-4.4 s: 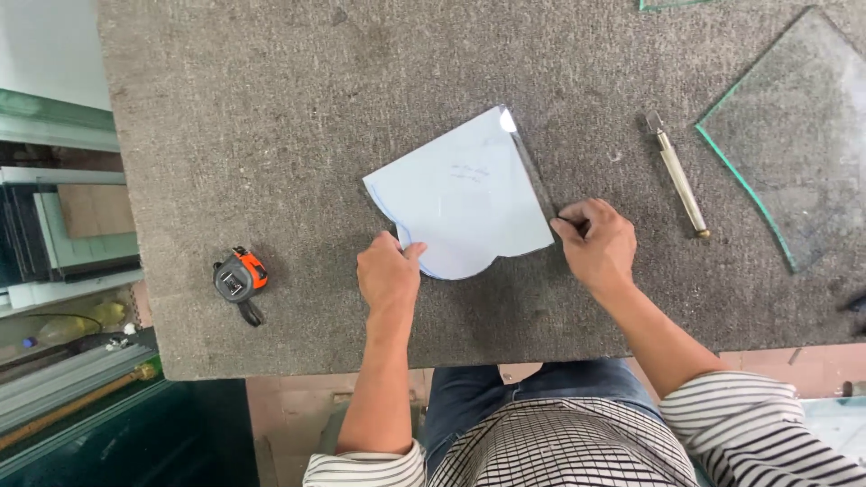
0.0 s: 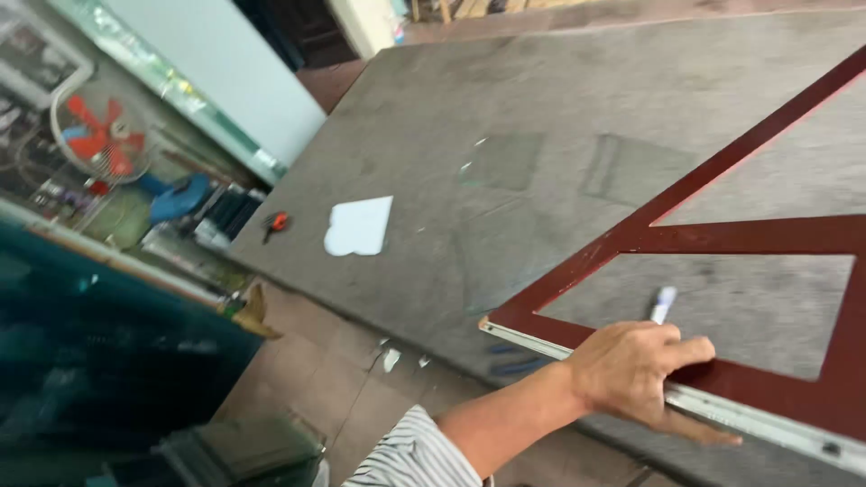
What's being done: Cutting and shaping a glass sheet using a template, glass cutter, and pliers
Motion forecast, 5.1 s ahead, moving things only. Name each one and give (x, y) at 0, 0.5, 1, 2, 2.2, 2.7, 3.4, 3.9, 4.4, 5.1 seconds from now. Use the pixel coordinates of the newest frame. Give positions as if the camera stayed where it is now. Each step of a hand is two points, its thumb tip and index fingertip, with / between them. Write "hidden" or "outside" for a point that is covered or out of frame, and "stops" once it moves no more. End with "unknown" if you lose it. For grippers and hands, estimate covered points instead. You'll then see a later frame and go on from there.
red triangular set square: (737, 250) (139, 417) (6, 432) (95, 397) (99, 396) stops
pen-style glass cutter: hidden (264, 414) (97, 438) (139, 448) (144, 442) stops
left hand: (716, 437)/(689, 367) outside outside (32, 449)/(12, 429) (35, 452)/(14, 434) (42, 454)/(15, 436) (47, 448)/(19, 436) stops

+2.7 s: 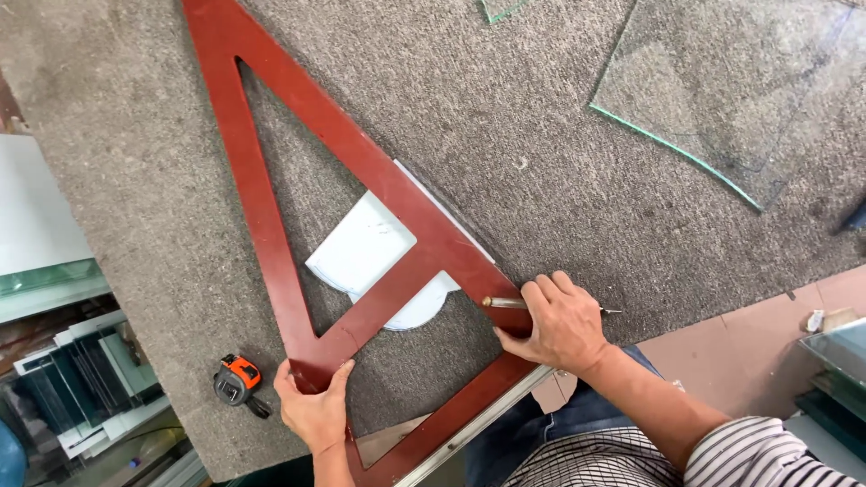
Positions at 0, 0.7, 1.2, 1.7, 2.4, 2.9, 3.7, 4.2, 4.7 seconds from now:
pen-style glass cutter: (539, 306) (537, 304) (537, 301) (537, 302) (535, 302) (537, 303) (529, 300) (542, 293) (533, 180)
left hand: (348, 363)/(288, 363) (353, 356)/(296, 361) (354, 357)/(296, 360) (354, 357)/(295, 360) (353, 357)/(296, 361) (353, 358)/(294, 362) (408, 327)/(321, 301) (482, 298)/(428, 222) (482, 295)/(428, 221)
right hand: (493, 325)/(535, 309) (494, 322)/(535, 308) (494, 319)/(533, 304) (494, 321)/(534, 304) (494, 321)/(536, 306) (493, 321)/(535, 305) (497, 326)/(534, 307) (527, 299)/(544, 284) (498, 180)/(496, 180)

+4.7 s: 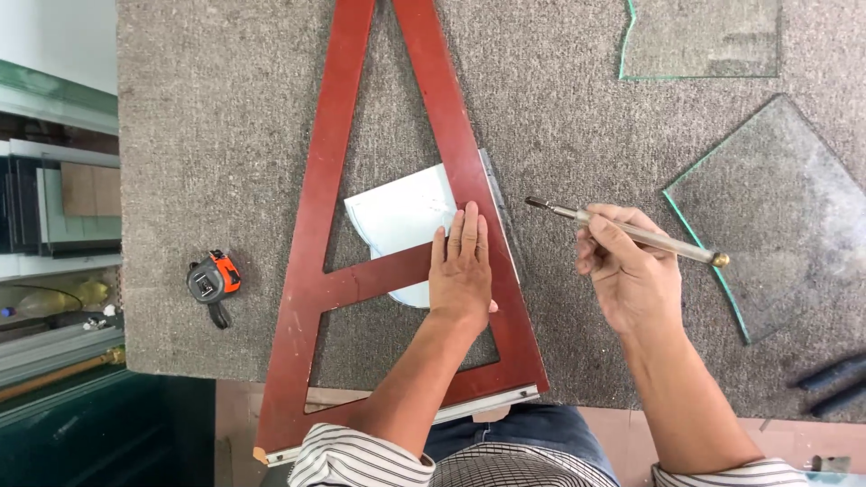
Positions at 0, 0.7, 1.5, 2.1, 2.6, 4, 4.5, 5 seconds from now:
red triangular set square: (395, 264) (393, 261) (392, 264) (392, 266) (389, 266) hidden hidden (370, 96)
pen-style glass cutter: (629, 233) (536, 197) (523, 187) (523, 190) (559, 316) (665, 299) stops
blue-handled pliers: (835, 383) (835, 383) (835, 383) (835, 383) (835, 383) (835, 383) (835, 383) outside
left hand: (494, 308)/(480, 220) (488, 293)/(482, 218) (477, 285)/(483, 222) (474, 281)/(482, 219) (489, 306)/(481, 219) unknown
right hand: (598, 218)/(593, 216) (508, 173)/(508, 171) (501, 165)/(502, 169) (500, 167)/(506, 173) (532, 288)/(537, 298) (745, 395)/(760, 391) (827, 403)/(849, 419) (837, 378)/(853, 393)

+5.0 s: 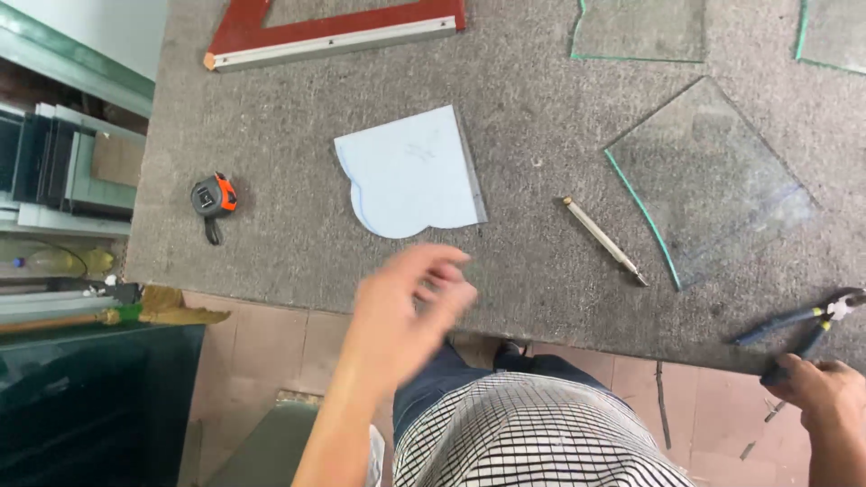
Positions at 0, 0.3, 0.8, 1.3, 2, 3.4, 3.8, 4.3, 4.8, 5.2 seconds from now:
blue-handled pliers: (808, 327) (785, 325) (805, 337) (769, 333) (681, 349) (647, 351) (650, 371) (459, 423) (424, 379) (426, 373)
scalloped glass piece: (413, 173) (403, 170) (406, 168) (407, 165) (413, 163) (420, 146) (454, 212) (451, 252) (464, 269) (466, 270)
left hand: (451, 298)/(467, 270) (381, 226)/(389, 236) (389, 208)/(404, 232) (362, 199)/(352, 202) (370, 175)/(344, 199) (390, 153)/(381, 161) (407, 197)/(402, 201) (435, 218)/(436, 206) (478, 273)/(482, 230) (478, 272)/(482, 229)
right hand: (776, 350)/(791, 366) (773, 359)/(780, 351) (854, 354)/(841, 319) (762, 358)/(745, 331) (664, 404)/(666, 400) (640, 401)/(635, 397) (633, 400)/(621, 406) (450, 456)/(454, 457) (416, 415)/(418, 401) (421, 407)/(427, 385)

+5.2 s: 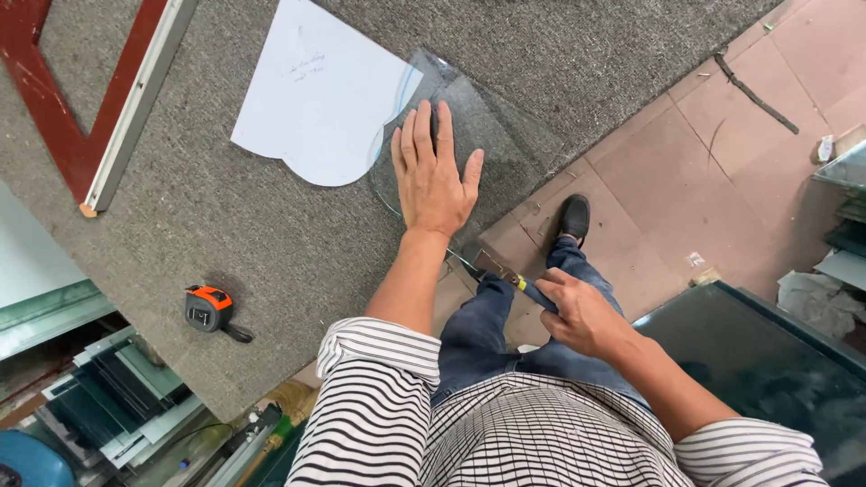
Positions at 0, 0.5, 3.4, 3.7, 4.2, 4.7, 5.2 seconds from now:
blue-handled pliers: (521, 283) (521, 283) hidden outside stops
scalloped glass piece: (467, 160) (466, 155) outside outside outside outside outside
left hand: (481, 151)/(443, 106) (481, 151)/(444, 106) outside outside outside outside outside

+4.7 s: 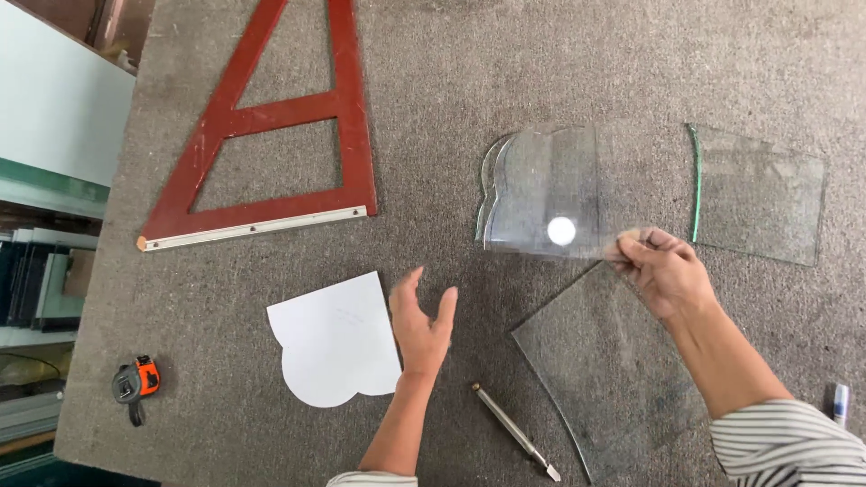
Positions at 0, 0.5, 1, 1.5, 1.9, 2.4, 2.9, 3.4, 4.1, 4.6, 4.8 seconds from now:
scalloped glass piece: (555, 192) (538, 185) (545, 187) (540, 188) (541, 185) (542, 186) (544, 185) (548, 184) (561, 186) (561, 200) (551, 196)
left hand: (450, 291)/(421, 269) (503, 255)/(472, 219) (498, 247)/(484, 227) (497, 244)/(484, 221) (493, 242)/(477, 211) (492, 244)/(469, 204) (497, 243)/(466, 198) (509, 240)/(470, 199) (555, 200)/(538, 192) (539, 236)/(532, 212) (539, 231)/(534, 210)
right hand: (622, 241)/(622, 240) (593, 222)/(596, 222) (599, 224)/(626, 210) (588, 217)/(600, 195) (597, 214)/(598, 195) (603, 219)/(601, 204) (608, 218)/(608, 203) (588, 197)/(596, 197) (603, 217)/(599, 234) (637, 199)/(632, 199) (614, 201)/(615, 200)

